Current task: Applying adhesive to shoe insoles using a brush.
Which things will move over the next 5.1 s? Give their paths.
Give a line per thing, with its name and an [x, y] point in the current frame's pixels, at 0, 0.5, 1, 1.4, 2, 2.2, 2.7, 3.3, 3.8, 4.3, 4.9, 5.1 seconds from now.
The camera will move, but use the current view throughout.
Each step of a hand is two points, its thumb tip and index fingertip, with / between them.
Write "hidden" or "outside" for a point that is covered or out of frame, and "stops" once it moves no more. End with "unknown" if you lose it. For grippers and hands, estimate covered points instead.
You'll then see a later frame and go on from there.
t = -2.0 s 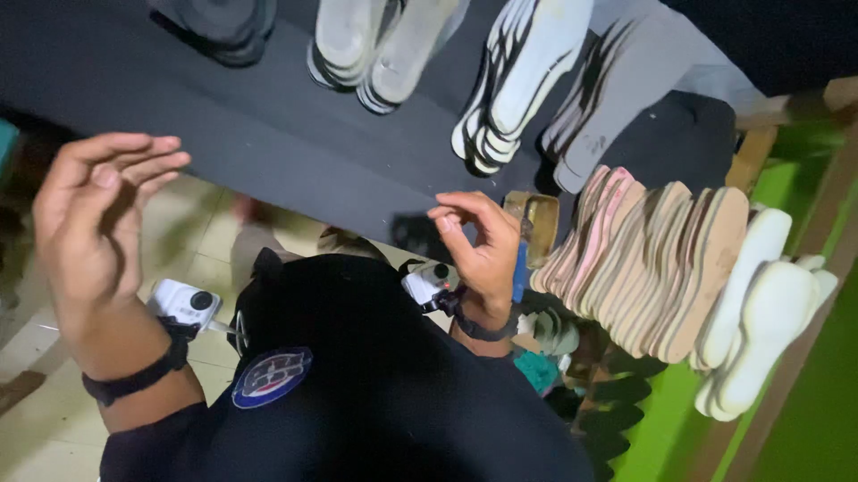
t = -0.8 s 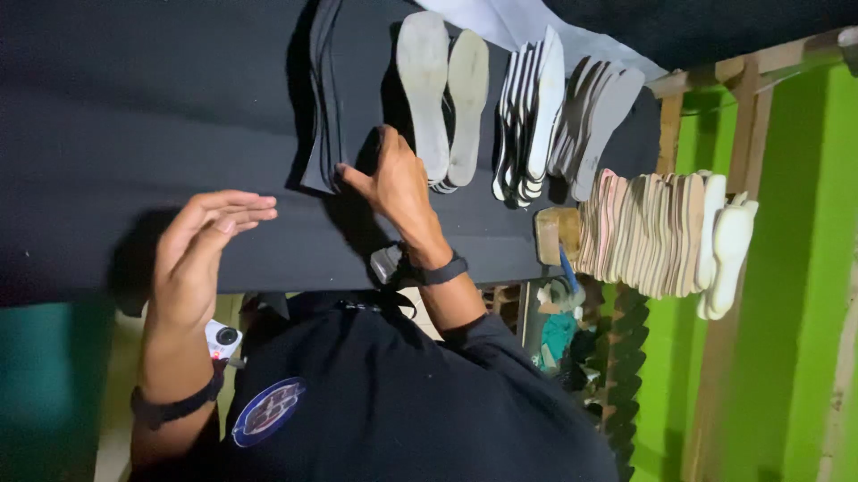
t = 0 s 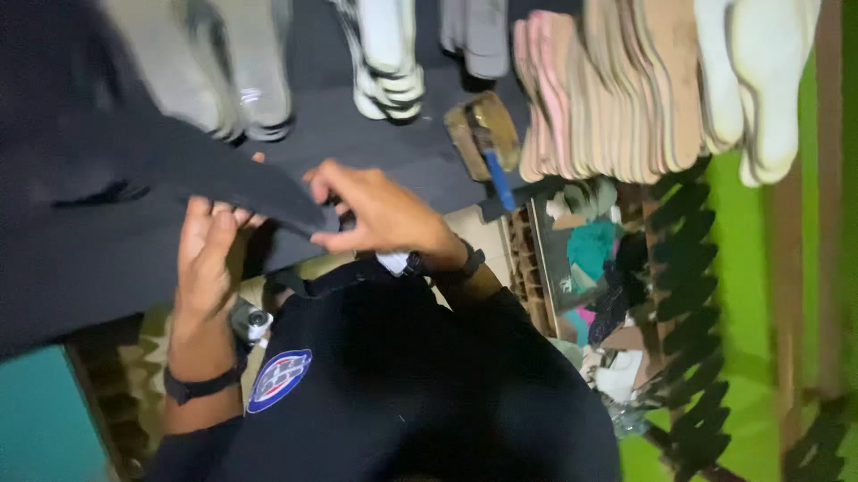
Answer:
black insole: [181, 154] [358, 128] [398, 146] [399, 164] [406, 175] [414, 179] [420, 187] [406, 185] [404, 192] [413, 196] [407, 206] [409, 207]
blue-handled glue brush: [493, 166] [493, 166] [498, 178] [523, 165] [532, 155] [555, 173] [509, 158] [466, 225] [455, 192] [497, 132] [481, 165] [480, 152]
left hand: [227, 211]/[227, 165] [345, 145]/[377, 142] [378, 148]/[422, 142] [365, 169]/[421, 158] [379, 176]/[425, 164] [384, 174]/[433, 163] [390, 183]/[442, 177] [367, 183]/[425, 173] [372, 185]/[423, 175] [384, 191]/[429, 181] [374, 200]/[420, 190] [379, 202]/[423, 190]
right hand: [317, 235]/[325, 185] [470, 246]/[480, 201] [499, 206]/[496, 182] [523, 175]/[521, 163] [546, 156]/[540, 149] [583, 176]/[571, 161] [537, 172]/[521, 159] [490, 229]/[476, 222] [462, 227]/[467, 207] [521, 141]/[507, 132] [509, 162]/[493, 158] [496, 165]/[490, 151]

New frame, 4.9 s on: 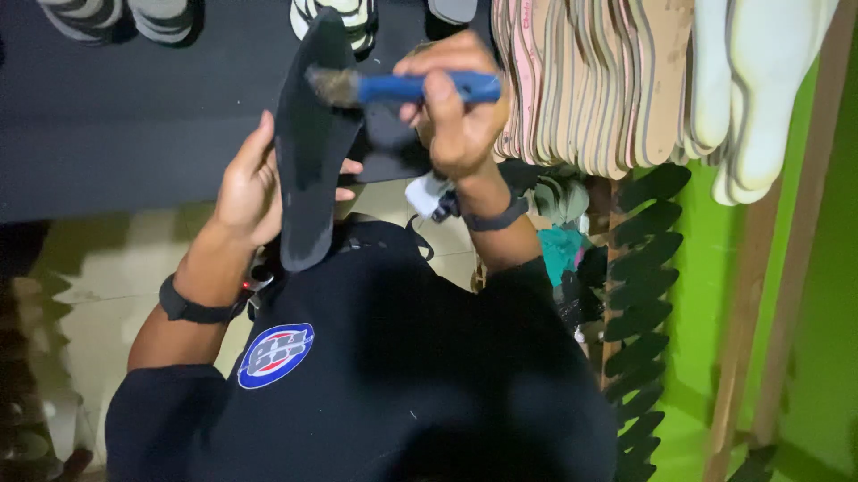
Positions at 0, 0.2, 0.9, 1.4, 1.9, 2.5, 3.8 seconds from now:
black insole: [316, 137] [319, 138] [311, 139] [282, 127] [294, 117] [306, 132] [303, 112]
blue-handled glue brush: [405, 88] [402, 67] [359, 107] [346, 214] [315, 205] [360, 94] [379, 170]
left hand: [265, 114]/[335, 118] [271, 118]/[339, 119] [205, 116]/[328, 109] [139, 103]/[281, 58] [150, 122]/[299, 80] [143, 123]/[319, 103] [242, 113]/[286, 88]
right hand: [432, 81]/[414, 74] [412, 79]/[405, 56] [373, 117]/[369, 93] [365, 228]/[354, 210] [317, 247]/[316, 219] [375, 109]/[368, 90] [403, 167]/[390, 158]

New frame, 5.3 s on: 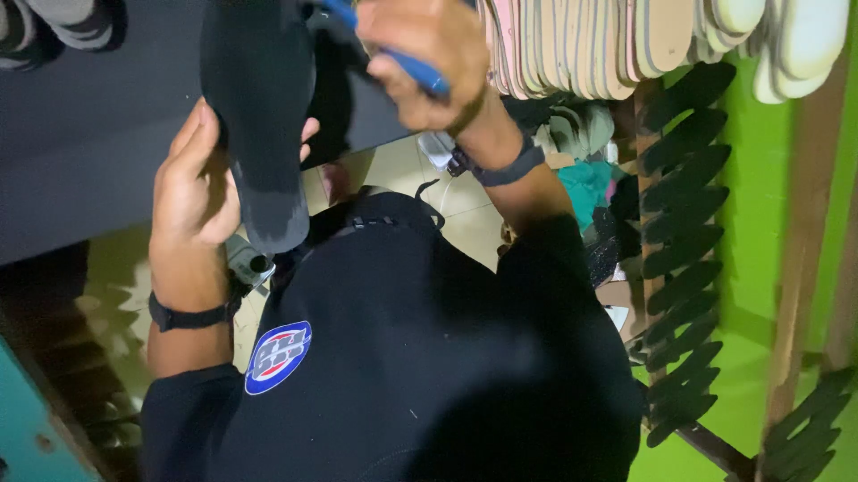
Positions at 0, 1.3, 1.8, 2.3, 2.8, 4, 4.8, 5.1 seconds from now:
black insole: [260, 96] [284, 105] [239, 89] [276, 66] [277, 68] [241, 82] [258, 98] [202, 119]
blue-handled glue brush: [375, 43] [376, 67] [324, 233] [328, 131] [351, 77] [338, 219] [372, 165] [333, 268]
left hand: [203, 106]/[251, 75] [218, 116]/[274, 94] [160, 81]/[215, 41] [218, 71]/[300, 66] [225, 80]/[304, 61] [190, 87]/[261, 46] [183, 96]/[270, 50] [118, 120]/[214, 81]
right hand: [366, 64]/[367, 31] [386, 83]/[386, 58] [330, 268]/[324, 241] [334, 186]/[332, 162] [376, 84]/[356, 69] [352, 242]/[338, 218] [384, 190]/[379, 164] [337, 306]/[332, 279]

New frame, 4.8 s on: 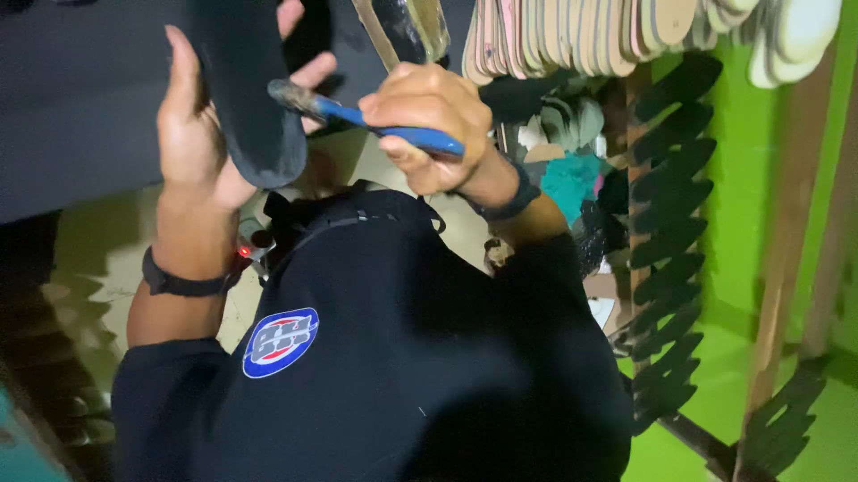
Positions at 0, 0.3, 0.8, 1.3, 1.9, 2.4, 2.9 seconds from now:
black insole: [241, 47] [179, 70] [121, 188] [115, 243] [112, 233] [149, 132] [195, 5]
blue-handled glue brush: [365, 119] [321, 234] [264, 339] [240, 390] [230, 374] [268, 280] [437, 19]
left hand: [157, 35]/outside [83, 63]/[193, 28] [27, 191]/[121, 145] [25, 258]/[106, 184] [25, 240]/[123, 215] [63, 140]/[165, 93] [136, 31]/outside
right hand: [378, 147]/[372, 119] [325, 274]/[320, 245] [280, 373]/[275, 344] [255, 414]/[251, 392] [252, 416]/[244, 384] [288, 313]/[290, 288] [450, 44]/[451, 21]

